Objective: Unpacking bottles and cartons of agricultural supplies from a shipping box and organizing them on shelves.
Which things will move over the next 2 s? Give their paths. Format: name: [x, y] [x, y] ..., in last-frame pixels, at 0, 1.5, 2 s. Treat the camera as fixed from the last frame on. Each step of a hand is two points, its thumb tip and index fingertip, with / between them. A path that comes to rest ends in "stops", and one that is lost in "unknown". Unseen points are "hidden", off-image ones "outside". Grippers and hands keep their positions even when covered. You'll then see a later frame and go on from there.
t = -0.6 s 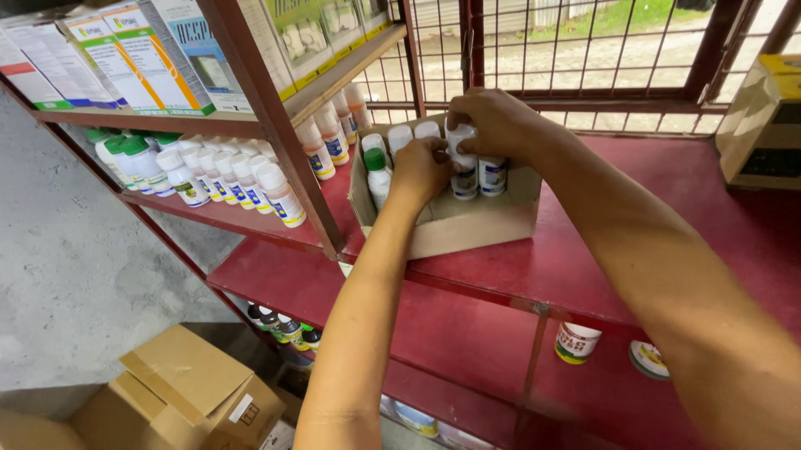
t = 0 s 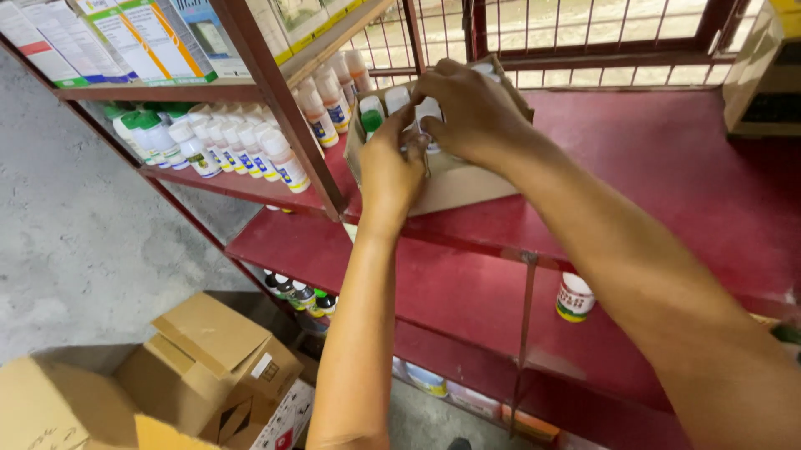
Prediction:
left hand: [417, 139]/[409, 103] outside outside
right hand: [426, 123]/[420, 101] outside outside

